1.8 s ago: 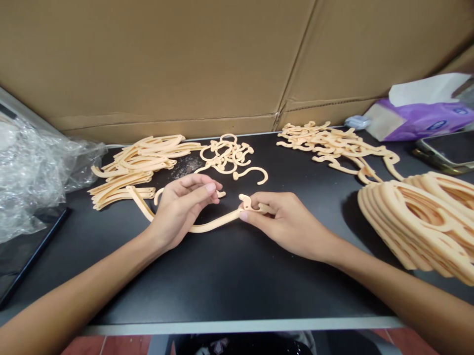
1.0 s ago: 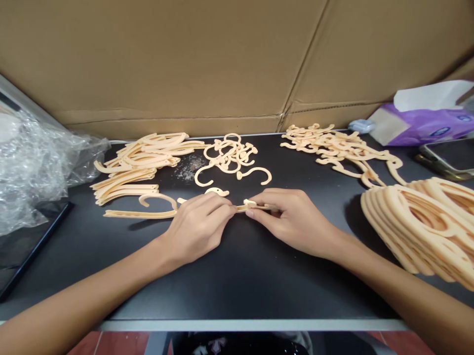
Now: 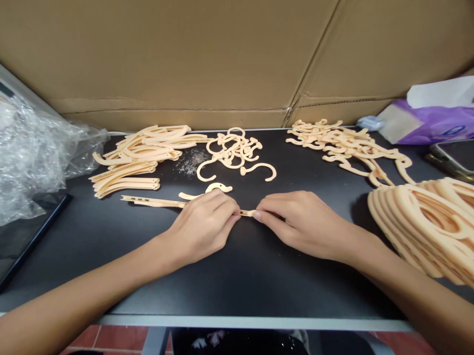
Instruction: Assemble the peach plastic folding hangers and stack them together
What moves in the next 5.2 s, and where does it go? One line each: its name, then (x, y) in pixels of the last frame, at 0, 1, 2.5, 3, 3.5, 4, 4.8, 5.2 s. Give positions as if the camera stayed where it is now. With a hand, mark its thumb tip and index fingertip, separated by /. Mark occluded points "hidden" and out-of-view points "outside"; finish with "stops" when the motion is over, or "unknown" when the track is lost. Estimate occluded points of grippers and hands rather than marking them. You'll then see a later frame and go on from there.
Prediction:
peach folding hanger: (179, 205) (178, 203) (175, 206) (191, 148) (205, 121) (204, 124) (198, 160) (209, 154)
small peach hanger end clip: (210, 188) (210, 188) (210, 188) (210, 188) (210, 188) (219, 190) (203, 182) (196, 178)
left hand: (237, 214)/(237, 217) (237, 214)/(235, 223) (239, 215)/(243, 218) (243, 227)/(243, 232) (216, 182)/(213, 179) (214, 194)/(229, 188) (223, 198)/(229, 196) (202, 169)/(191, 153)
right hand: (255, 213)/(260, 224) (266, 216)/(271, 225) (253, 211)/(251, 215) (272, 184)/(265, 189) (281, 175)/(270, 181) (281, 177)/(269, 181) (271, 181)/(264, 187) (279, 172)/(274, 178)

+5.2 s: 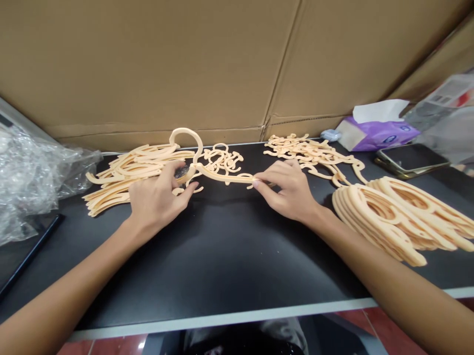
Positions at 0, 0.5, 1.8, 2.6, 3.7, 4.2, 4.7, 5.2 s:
peach folding hanger: (196, 169) (207, 175) (234, 172) (246, 181) (268, 187) (261, 189) (257, 191) (256, 192)
small peach hanger end clip: hidden hidden hidden (304, 185) (319, 177) (308, 175) (296, 177) (296, 176)
small peach hanger end clip: (185, 190) (137, 199) (142, 200) (156, 211) (196, 191) (183, 203) (187, 207) (191, 210)
left hand: (192, 182)/(181, 169) (199, 189)/(193, 194) (198, 191)/(196, 195) (207, 205)/(205, 211) (196, 194)/(207, 192) (193, 207)/(196, 200) (190, 210)/(196, 204) (192, 216)/(197, 214)
right hand: (256, 181)/(254, 187) (249, 190)/(246, 174) (255, 180)/(255, 168) (227, 212)/(209, 209) (220, 202)/(215, 203) (212, 205)/(216, 205) (213, 205)/(216, 203) (211, 210)/(215, 210)

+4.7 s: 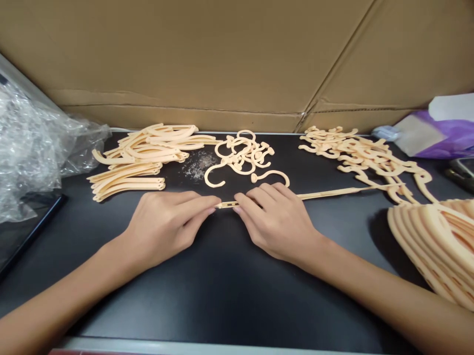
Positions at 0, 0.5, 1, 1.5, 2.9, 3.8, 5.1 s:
small peach hanger end clip: (373, 188) (370, 186) (369, 182) (368, 180) (356, 179) (380, 195) (369, 191)
small peach hanger end clip: (210, 209) (217, 215) (216, 217) (214, 220) (211, 226) (211, 218) hidden
left hand: (209, 209)/(217, 203) (212, 218)/(217, 214) (214, 216)/(219, 216) (213, 220)/(218, 222) (210, 227)/(209, 233) (208, 220)/(208, 225) (213, 224)/(213, 235)
right hand: (238, 206)/(239, 202) (235, 211)/(238, 210) (239, 213)/(239, 215) (237, 215)/(241, 220) (230, 221)/(238, 224) (235, 215)/(241, 220) (232, 220)/(240, 226)

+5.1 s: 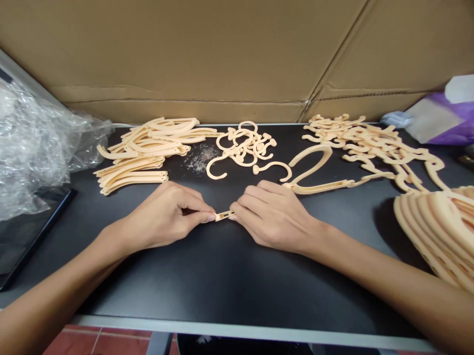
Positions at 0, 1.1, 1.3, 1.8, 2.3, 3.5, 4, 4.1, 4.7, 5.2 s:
peach folding hanger: (292, 186) (298, 187) (300, 188) (276, 144) (251, 117) (277, 108) (255, 135) (247, 145) (246, 197) (249, 197)
small peach hanger end clip: (372, 177) (393, 191) (399, 193) (376, 196) (348, 151) hidden hidden hidden (300, 212) (301, 215)
small peach hanger end clip: hidden (203, 208) (204, 207) hidden hidden (149, 119) (168, 134) (203, 155) (204, 227) (202, 222)
left hand: (215, 214)/(215, 225) (212, 211)/(217, 210) (217, 211)/(218, 205) (192, 178)/(195, 172) (180, 167)/(182, 160) (188, 174)/(181, 167) (195, 174)/(178, 138) (200, 182)/(192, 148) (217, 231)/(224, 230) (218, 223)/(225, 220)
right hand: (233, 211)/(241, 216) (234, 206)/(244, 209) (235, 205)/(241, 206) (247, 206)/(237, 207) (279, 166)/(289, 132) (293, 149)/(287, 143) (285, 163)/(274, 160) (280, 170)/(270, 164) (284, 209)/(281, 214) (283, 216)/(282, 215)

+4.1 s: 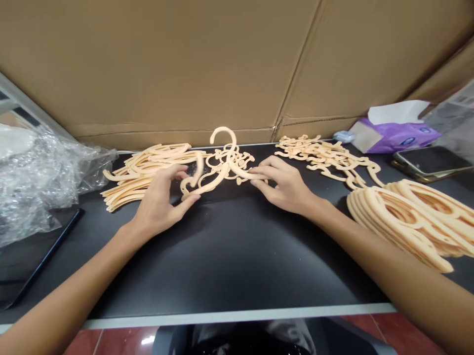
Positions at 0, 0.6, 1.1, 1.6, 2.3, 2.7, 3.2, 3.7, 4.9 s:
peach folding hanger: (229, 163) (232, 203) (234, 203) (237, 209) (239, 228) (235, 230) (236, 218) (296, 222) (330, 220)
small peach hanger end clip: hidden (273, 211) (275, 213) (264, 211) (250, 208) (252, 209) (255, 212) hidden hidden
small peach hanger end clip: (196, 172) (198, 231) (197, 227) (210, 218) (229, 206) (243, 210) (249, 229) hidden hidden
left hand: (194, 194)/(187, 167) (209, 232)/(216, 231) (211, 226)/(216, 223) (207, 228)/(218, 229) (225, 246)/(228, 226) (222, 250)/(232, 224) (213, 216)/(218, 206) (212, 221)/(219, 212) (198, 204)/(201, 191)
right hand: (256, 179)/(248, 176) (262, 210)/(262, 214) (263, 216)/(262, 216) (273, 217)/(265, 221) (261, 227)/(252, 229) (258, 231)/(254, 228) (253, 240)/(247, 209) (306, 247)/(312, 232) (228, 199)/(233, 189)

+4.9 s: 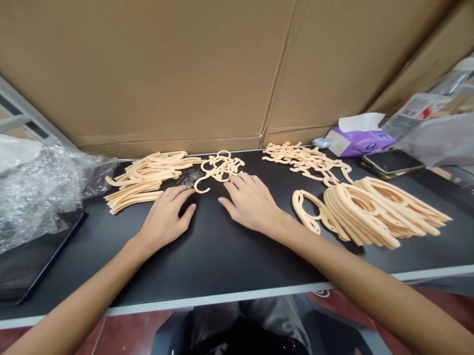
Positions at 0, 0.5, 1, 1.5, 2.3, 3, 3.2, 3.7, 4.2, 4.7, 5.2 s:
peach hanger hook: (201, 181) (207, 192) (212, 196) (209, 209) (191, 193) (191, 191) (190, 189) (181, 184) (179, 183) (191, 192) (197, 199)
peach hanger arm: hidden hidden (170, 210) (211, 214) (215, 207) (223, 198) (220, 205) (214, 216) (222, 205) (235, 206) (240, 204)
left hand: (195, 205)/(197, 193) (153, 203)/(163, 198) (191, 206)/(196, 204) (208, 217)/(210, 223) (196, 206)/(195, 207) (199, 205)/(196, 208) (198, 205)/(196, 207) (197, 201)/(194, 201) (198, 201)/(193, 202) (206, 211)/(204, 212) (207, 218)/(204, 211)
right hand: (221, 199)/(226, 191) (211, 213)/(205, 201) (218, 204)/(215, 207) (222, 210)/(211, 209) (219, 213)/(218, 209) (231, 199)/(227, 199) (223, 204)/(214, 205) (228, 225)/(205, 214) (224, 215)/(216, 205) (208, 219)/(209, 214) (216, 219)/(214, 213)

